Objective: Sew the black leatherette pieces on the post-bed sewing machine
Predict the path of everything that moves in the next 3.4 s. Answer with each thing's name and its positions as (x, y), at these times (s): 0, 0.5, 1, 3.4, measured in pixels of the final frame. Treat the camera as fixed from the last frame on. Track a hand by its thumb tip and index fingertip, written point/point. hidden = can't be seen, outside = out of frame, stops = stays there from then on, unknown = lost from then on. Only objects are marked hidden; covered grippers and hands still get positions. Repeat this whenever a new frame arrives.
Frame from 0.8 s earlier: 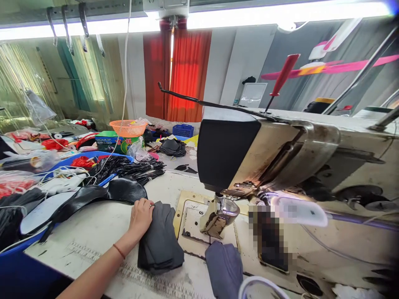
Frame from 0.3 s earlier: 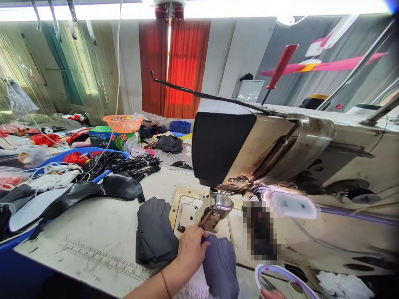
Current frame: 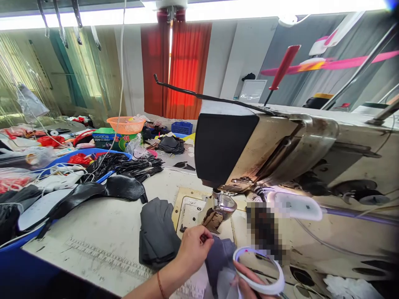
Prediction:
white tape roll: hidden (252, 257) (228, 251) hidden
grey leatherette piece: (220, 262) (218, 263) (207, 269) (213, 260)
left hand: (210, 240)/(213, 240) (225, 261)/(227, 260) (208, 254)/(203, 260) (206, 239)/(208, 231)

